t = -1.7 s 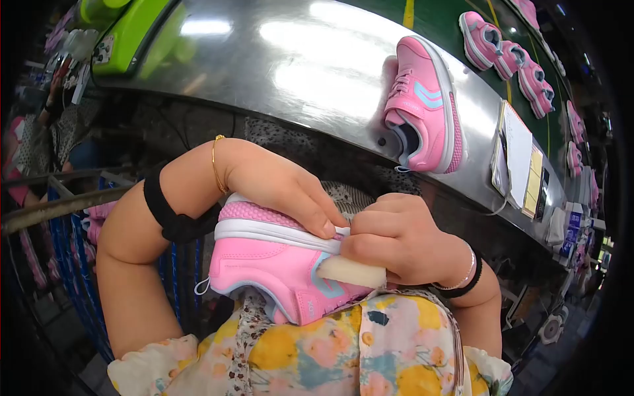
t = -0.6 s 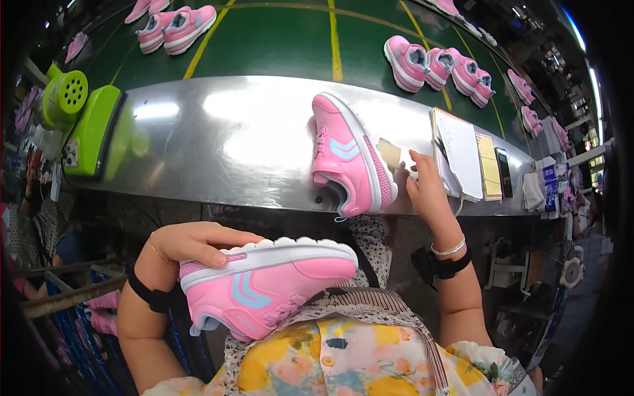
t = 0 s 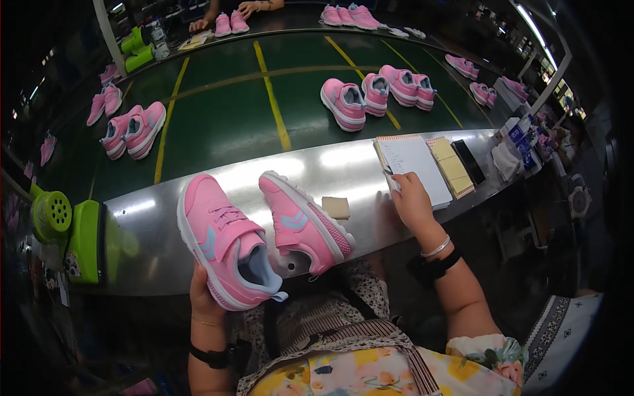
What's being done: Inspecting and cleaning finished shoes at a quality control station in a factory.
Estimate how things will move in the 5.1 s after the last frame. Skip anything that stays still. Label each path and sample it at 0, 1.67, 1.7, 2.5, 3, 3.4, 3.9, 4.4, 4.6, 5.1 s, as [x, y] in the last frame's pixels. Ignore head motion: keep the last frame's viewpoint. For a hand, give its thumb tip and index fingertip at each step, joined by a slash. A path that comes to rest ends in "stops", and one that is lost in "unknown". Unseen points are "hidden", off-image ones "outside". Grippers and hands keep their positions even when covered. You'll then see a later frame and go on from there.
pink sneaker with white sole: [226, 243] [242, 243] [241, 245] [227, 251] [220, 257] [217, 260] [215, 264] [211, 264] [210, 265] [204, 267]
black thread snips: [391, 181] [266, 253] [264, 253] [244, 261] [235, 248] [235, 252] [237, 275] [228, 265] [226, 265] [224, 256]
left hand: [198, 267]/[210, 237] [243, 276]/[214, 228] [243, 278]/[214, 229] [232, 292]/[206, 233] [222, 296]/[203, 239] [214, 298]/[201, 241] [207, 302]/[202, 243] [203, 300]/[198, 242] [204, 302]/[197, 243] [197, 301]/[191, 245]
right hand: [396, 193]/[394, 182] [275, 270]/[258, 234] [274, 269]/[257, 234] [256, 273]/[230, 243] [253, 276]/[214, 250] [254, 276]/[211, 255] [255, 295]/[207, 280] [249, 281]/[219, 249] [247, 280]/[216, 250] [243, 277]/[202, 261]

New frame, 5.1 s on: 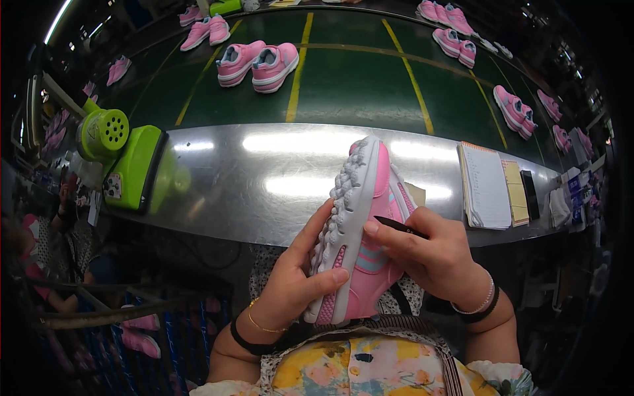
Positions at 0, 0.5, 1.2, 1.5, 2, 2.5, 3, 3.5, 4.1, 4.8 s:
pink sneaker with white sole: [357, 233] [352, 230] [346, 230] [342, 232] [338, 238] [333, 235] [326, 232] [322, 230] [317, 216] [300, 191]
black thread snips: [398, 226] [389, 227] [375, 229] [368, 231] [355, 236] [355, 238] [345, 232] [343, 229] [364, 229] [349, 227]
left hand: [348, 272]/[332, 202] [339, 267]/[329, 199] [334, 264]/[323, 199] [327, 269]/[322, 201] [316, 269]/[323, 207] [311, 264]/[316, 202] [308, 263]/[309, 201] [304, 261]/[309, 199] [308, 255]/[293, 191] [311, 255]/[280, 185]
right hand: [393, 250]/[370, 226] [394, 240]/[380, 203] [380, 248]/[376, 215] [378, 247]/[368, 218] [369, 255]/[357, 230] [370, 259]/[358, 232] [363, 250]/[350, 225] [358, 246]/[344, 225] [355, 236]/[345, 208] [340, 232]/[328, 205]

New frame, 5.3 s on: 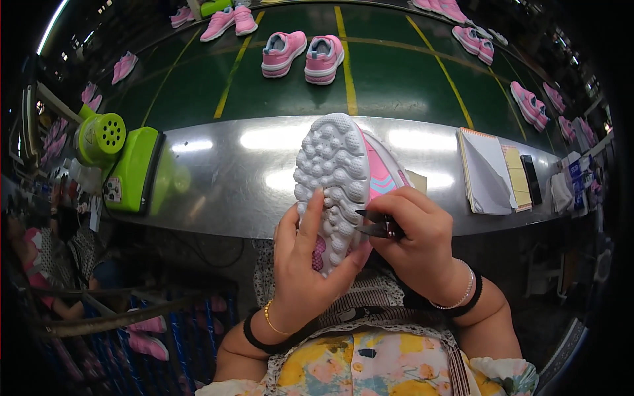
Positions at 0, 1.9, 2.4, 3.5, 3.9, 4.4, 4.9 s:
pink sneaker with white sole: [339, 196] [319, 164] [352, 146] [427, 113] [447, 75] [465, 65] [465, 65]
pink sneaker with white sole: [388, 173] [357, 160] [391, 161] [403, 155] [479, 90] [493, 80] [493, 80]
black thread snips: [380, 225] [424, 166] stops
left hand: [356, 251]/[318, 191] [293, 183]/[295, 164] [289, 186]/[289, 169] [288, 184]/[287, 172] [300, 202]/[288, 176] [285, 218]/[268, 190] [263, 232]/[249, 203]
right hand: [372, 232]/[373, 208] [360, 183]/[361, 158] [380, 173]/[374, 155] [486, 151]/[449, 123] [476, 90]/[478, 74] [535, 129]/[540, 118] [532, 121]/[539, 117]

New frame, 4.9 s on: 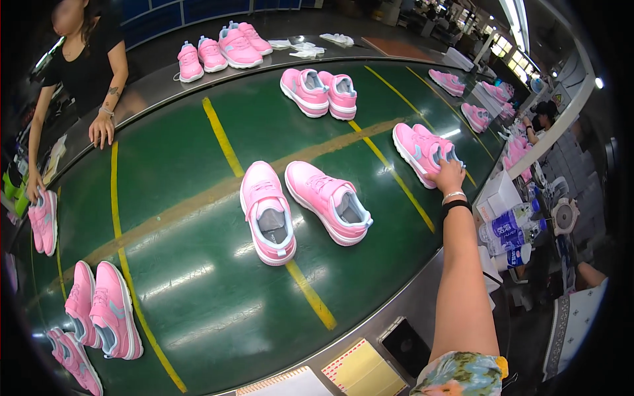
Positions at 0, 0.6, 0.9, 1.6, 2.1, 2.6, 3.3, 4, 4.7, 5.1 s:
pink sneaker with white sole: [416, 154] [412, 179] [198, 377] outside outside outside outside outside outside outside
pink sneaker with white sole: [438, 148] [437, 162] [238, 352] outside outside outside outside outside outside outside
right hand: [427, 177]/[437, 164] [427, 204]/[448, 185] outside outside outside outside outside outside outside outside

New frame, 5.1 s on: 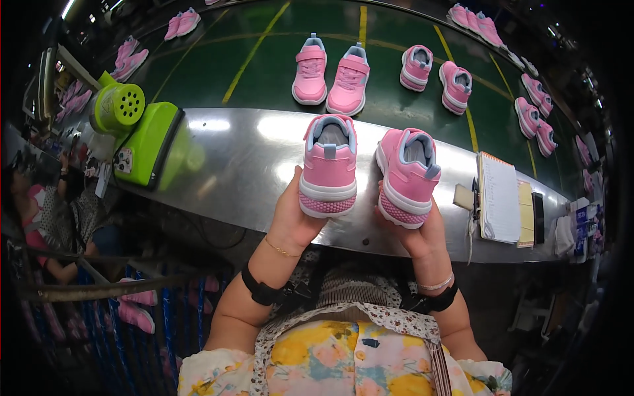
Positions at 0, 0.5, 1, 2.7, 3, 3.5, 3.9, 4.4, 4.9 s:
pink sneaker with white sole: [328, 166] [333, 164] [335, 168] [409, 149] [459, 128] [457, 128] [456, 129] [413, 110] [473, 84]
pink sneaker with white sole: [407, 176] [391, 174] [392, 173] [374, 181] [405, 152] [403, 152] [402, 151] [447, 102] [502, 99]
left hand: [300, 166]/[329, 158] [304, 163]/[330, 155] [304, 167]/[328, 154] [286, 183]/[292, 171] [285, 184]/[291, 174] [284, 182]/[290, 173] [280, 181]/[286, 174] [275, 181]/[283, 175] [272, 179]/[278, 174]
right hand: [422, 182]/[400, 175] [410, 185]/[390, 175] [414, 189]/[393, 173] [417, 197]/[417, 160] [488, 189]/[461, 142] unknown

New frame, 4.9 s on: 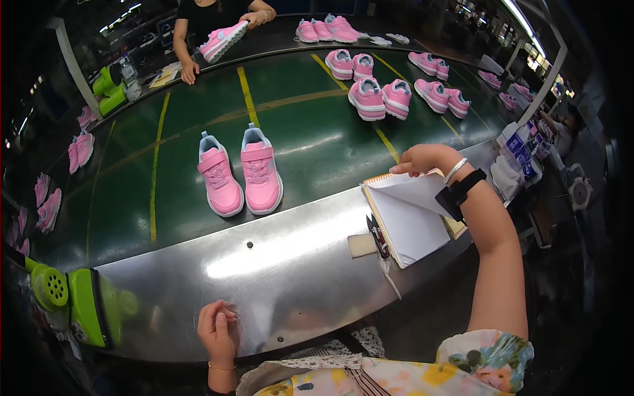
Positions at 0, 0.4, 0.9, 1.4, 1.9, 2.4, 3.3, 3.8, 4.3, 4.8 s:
pink sneaker with white sole: [220, 176] [220, 176] [220, 176] [220, 176] [220, 176] [220, 176] [220, 176] [229, 179] [208, 304] [204, 309]
pink sneaker with white sole: [261, 171] [261, 171] [261, 171] [261, 171] [261, 171] [261, 171] [261, 171] [215, 138] [168, 310] [168, 320]
beige rubber cleaning block: [362, 245] [362, 245] [348, 247] [397, 256] [388, 261] stops
left hand: [221, 313]/[224, 304] [215, 313]/[218, 304] [206, 313]/[210, 304] [202, 314]/[206, 305] [197, 316]/[202, 309] [194, 313]/[196, 306] [287, 151]/[260, 126] [208, 199]/[208, 168] [156, 326]/[170, 335] [158, 350]/[144, 334]
right hand: [391, 172]/[407, 174] [386, 267]/[390, 242] [350, 260]/[346, 238] [394, 267]/[401, 251] [272, 326]/[277, 314] [270, 336]/[272, 321] [308, 313]/[313, 311] [305, 307]/[311, 305] [309, 303]/[315, 301] [311, 295]/[316, 294]

